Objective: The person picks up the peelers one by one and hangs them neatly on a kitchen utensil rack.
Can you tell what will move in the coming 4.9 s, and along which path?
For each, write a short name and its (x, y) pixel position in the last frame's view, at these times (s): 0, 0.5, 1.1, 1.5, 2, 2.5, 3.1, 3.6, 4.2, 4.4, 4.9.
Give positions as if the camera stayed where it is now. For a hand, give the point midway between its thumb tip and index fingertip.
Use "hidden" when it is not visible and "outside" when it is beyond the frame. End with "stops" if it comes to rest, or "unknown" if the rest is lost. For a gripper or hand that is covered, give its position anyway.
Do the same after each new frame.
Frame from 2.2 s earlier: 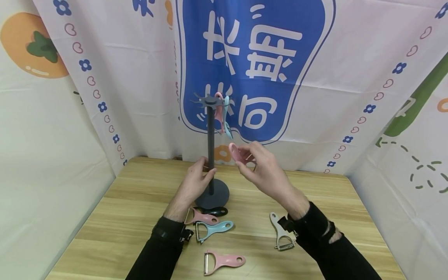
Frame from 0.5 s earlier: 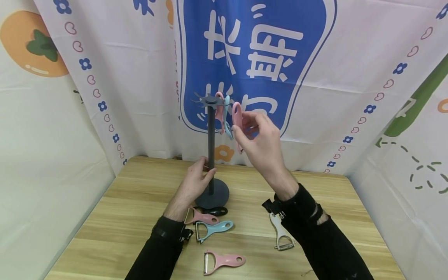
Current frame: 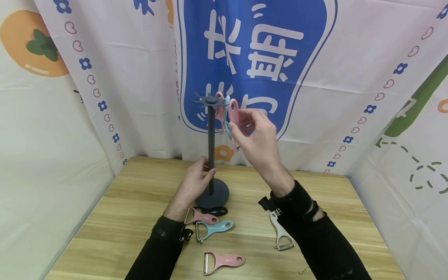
pink peeler: (234, 119) (230, 119) (227, 119) (225, 120) (225, 123) stops
right hand: (228, 119) (223, 119) (221, 120) (221, 122) (230, 128) (244, 136) (255, 151) (265, 164) (268, 180) (268, 184) (268, 196)

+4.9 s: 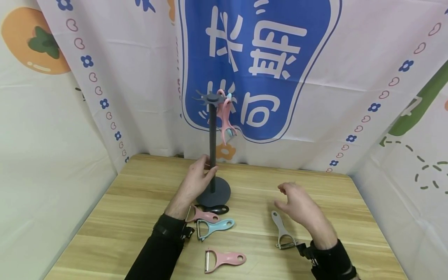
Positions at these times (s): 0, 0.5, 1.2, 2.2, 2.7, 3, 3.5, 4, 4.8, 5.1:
light grey peeler: (282, 230) (282, 230) (281, 230) (279, 223) (275, 209) (273, 200) (271, 192) (269, 186) (265, 175) (262, 171)
right hand: (270, 195) (270, 207) (272, 223) (271, 220) (267, 204) (265, 197) (264, 189) (262, 183) (258, 172) (255, 168)

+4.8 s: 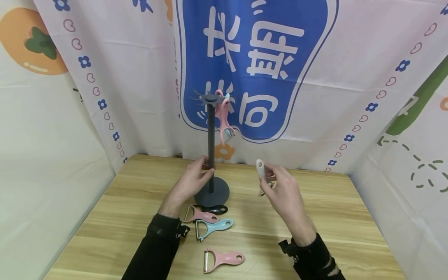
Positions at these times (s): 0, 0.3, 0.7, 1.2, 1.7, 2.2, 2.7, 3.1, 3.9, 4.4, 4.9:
light grey peeler: (262, 175) (260, 170) (253, 163) (247, 155) (239, 147) (232, 138) (225, 130) (221, 123) (218, 123) stops
right hand: (256, 172) (253, 168) (248, 161) (241, 152) (234, 144) (227, 135) (220, 127) (216, 121) (213, 121) (214, 122) (221, 128)

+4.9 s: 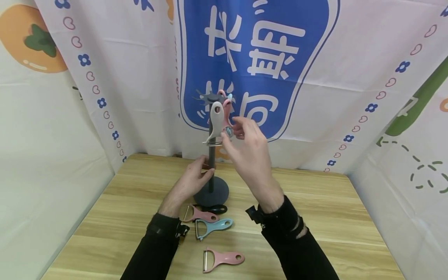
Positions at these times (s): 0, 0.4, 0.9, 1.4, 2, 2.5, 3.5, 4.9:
pink peeler: (227, 118) (227, 118) (227, 118) (227, 118) (227, 118) (227, 119) (273, 106) (296, 122)
light grey peeler: (217, 124) (217, 124) (217, 124) (217, 124) (217, 124) (219, 123) (264, 122) (305, 123)
dark grey utensil rack: (211, 150) (211, 150) (211, 150) (211, 150) (211, 150) (212, 150) (246, 149) (276, 153)
left hand: (208, 166) (209, 166) (203, 163) (186, 156) (179, 153) (179, 153) (182, 155) (189, 159)
right hand: (221, 127) (228, 134) (230, 141) (220, 148) (206, 157) (202, 159) (235, 156) (263, 162)

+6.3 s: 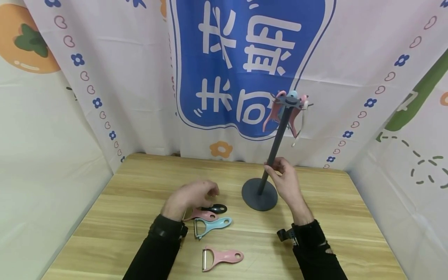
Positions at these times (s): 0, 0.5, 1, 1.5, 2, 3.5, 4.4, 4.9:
black peeler: (213, 208) (216, 208) (214, 205) (214, 203) (217, 194) (228, 162) (235, 138) (241, 126)
left hand: (210, 200) (208, 205) (208, 205) (208, 204) (213, 195) (224, 159) (231, 133) (237, 121)

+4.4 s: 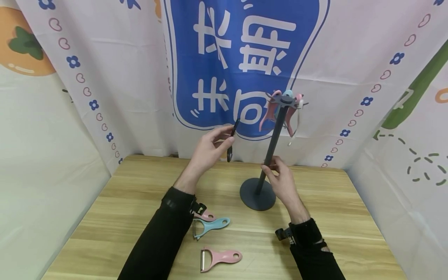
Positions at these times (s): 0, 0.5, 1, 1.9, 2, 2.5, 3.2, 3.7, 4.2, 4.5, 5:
black peeler: (232, 138) (237, 126) (245, 115) (257, 109) (257, 109) (260, 113) (262, 115) stops
left hand: (228, 133) (233, 121) (241, 109) (254, 103) (254, 103) (256, 107) (257, 111) (247, 120) (236, 129) (231, 135) (226, 149)

